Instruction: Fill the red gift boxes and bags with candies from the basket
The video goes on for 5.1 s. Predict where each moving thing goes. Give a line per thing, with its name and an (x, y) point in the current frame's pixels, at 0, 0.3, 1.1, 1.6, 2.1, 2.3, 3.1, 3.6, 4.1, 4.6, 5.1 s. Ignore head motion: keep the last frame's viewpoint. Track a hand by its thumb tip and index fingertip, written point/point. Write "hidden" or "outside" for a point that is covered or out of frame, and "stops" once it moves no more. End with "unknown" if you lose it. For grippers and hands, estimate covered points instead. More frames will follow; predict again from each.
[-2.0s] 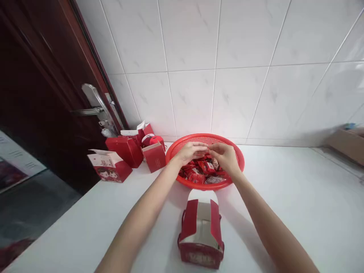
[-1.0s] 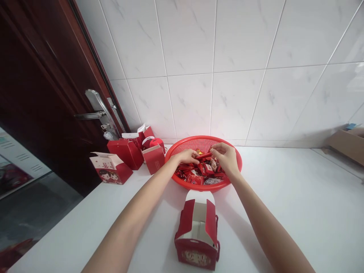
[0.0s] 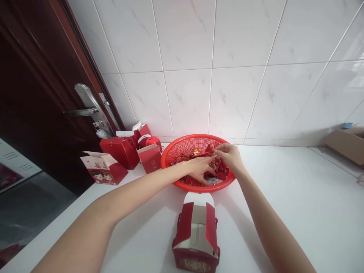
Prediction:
small bunch of dark red wrapped candies: (215, 157) (214, 157) (215, 159) (214, 158) (214, 155) (217, 152) (219, 149) (220, 148) (218, 148) (219, 147) (220, 145)
left hand: (211, 186)/(215, 179) (209, 166)/(204, 169) (209, 178)/(209, 171) (211, 177)/(215, 181) (206, 148)/(211, 150) (210, 154)/(212, 150) (204, 163)/(210, 159) (209, 139)/(203, 142) (210, 140)/(207, 143) (209, 146)/(208, 142) (208, 150)/(209, 139)
right hand: (214, 151)/(215, 152) (215, 152)/(215, 152) (217, 158)/(215, 160) (218, 156)/(214, 157) (207, 150)/(210, 155) (211, 149)/(217, 148) (216, 147)/(218, 148) (217, 146)/(218, 144) (213, 146)/(216, 145) (215, 146)/(220, 144) (215, 146)/(216, 143)

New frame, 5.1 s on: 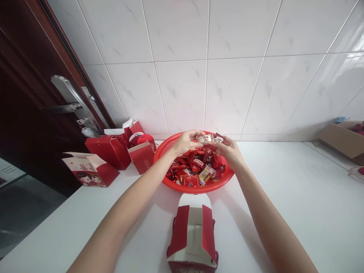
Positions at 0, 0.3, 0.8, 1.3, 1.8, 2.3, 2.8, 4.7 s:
white wrapped candy: (205, 140) (206, 143) (206, 150) (206, 149) (202, 152) hidden hidden hidden
left hand: (204, 147)/(205, 136) (209, 150)/(212, 142) (209, 149)/(208, 148) (210, 147)/(209, 146) (200, 152)/(204, 147) (205, 162)/(207, 161) (208, 140)/(204, 141) unknown

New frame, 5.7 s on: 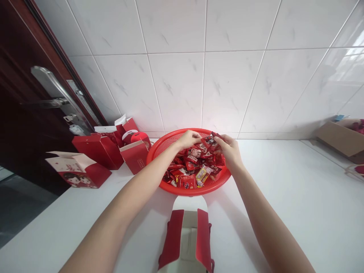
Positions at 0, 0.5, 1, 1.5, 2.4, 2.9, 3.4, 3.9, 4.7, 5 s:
small bunch of dark red wrapped candies: (212, 140) (211, 140) (211, 140) (210, 141) (209, 142) (201, 155) (209, 145) (208, 145) stops
left hand: (207, 141)/(199, 144) (203, 148)/(204, 147) (199, 168)/(198, 169) (185, 186)/(186, 178) (191, 154)/(189, 148) (185, 153)/(192, 152) (193, 163)/(198, 147) (183, 161)/(191, 155) (180, 182)/(178, 181) (178, 181)/(176, 179)
right hand: (213, 137)/(213, 139) (214, 137)/(213, 138) (212, 137)/(213, 140) (211, 138)/(211, 140) (209, 139)/(209, 141) (200, 148)/(202, 151) (207, 140)/(208, 143) stops

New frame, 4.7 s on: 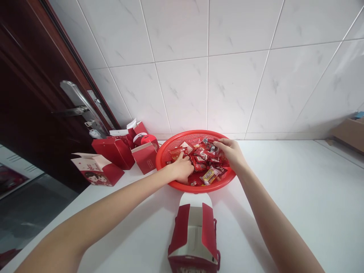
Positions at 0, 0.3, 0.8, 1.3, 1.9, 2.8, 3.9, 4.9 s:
small bunch of dark red wrapped candies: (212, 147) (211, 148) (210, 149) (206, 157) (206, 160) (210, 153) (218, 147) (204, 169)
orange-red wrapped candy: hidden hidden (192, 157) (196, 154) (197, 153) (204, 146) (213, 138) (195, 158)
left hand: (186, 182)/(184, 180) (185, 181)/(183, 179) (198, 161)/(189, 158) (201, 157)/(198, 151) (204, 154)/(201, 150) (206, 144)/(203, 145) unknown
right hand: (211, 142)/(212, 145) (211, 142)/(211, 145) (210, 142)/(209, 144) (204, 150)/(205, 153) (202, 152)/(205, 157) (208, 144)/(208, 148) (217, 139)/(218, 142) (197, 158)/(199, 158)

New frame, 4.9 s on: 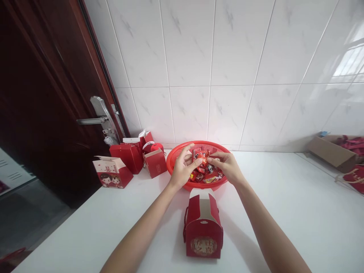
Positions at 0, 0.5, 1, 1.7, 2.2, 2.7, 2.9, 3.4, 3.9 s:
small bunch of dark red wrapped candies: (210, 168) (218, 168) (211, 164) (213, 164) (215, 166) (225, 166) (220, 169) (199, 180) (197, 196)
orange-red wrapped candy: (203, 160) (211, 158) (203, 155) (204, 156) (205, 158) (214, 157) (210, 158) (189, 171) (187, 184)
left hand: (204, 159)/(196, 145) (209, 160)/(208, 153) (203, 156)/(198, 158) (201, 156)/(199, 159) (204, 157)/(201, 160) (205, 167)/(197, 168) (204, 205)/(193, 214) (205, 214)/(190, 215) (199, 225)/(187, 218)
right hand: (206, 159)/(206, 160) (214, 156)/(215, 159) (208, 153)/(208, 157) (207, 155)/(207, 160) (208, 158)/(208, 161) (217, 157)/(218, 159) (213, 159)/(214, 160) (193, 169)/(194, 169) (193, 182)/(196, 184)

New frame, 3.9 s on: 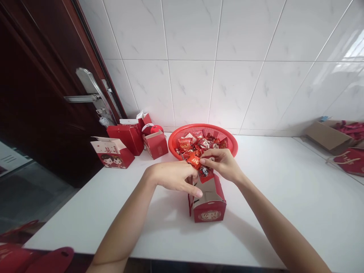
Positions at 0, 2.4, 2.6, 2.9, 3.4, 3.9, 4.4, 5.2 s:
red gift box with cord handles: (207, 199) (217, 202) (216, 199) (219, 198) (220, 196) (220, 196) (222, 201) (221, 202)
small bunch of dark red wrapped candies: (205, 171) (223, 200) (223, 200) (223, 200) hidden hidden hidden hidden
orange-red wrapped candy: (194, 161) (213, 205) (213, 205) (213, 205) hidden hidden hidden hidden
right hand: (198, 160)/(200, 162) (226, 181)/(222, 184) (230, 176)/(224, 179) (231, 176)/(225, 170) (221, 182)/(218, 183) (230, 184)/(227, 179) (224, 192)/(219, 179) (236, 187)/(227, 176)

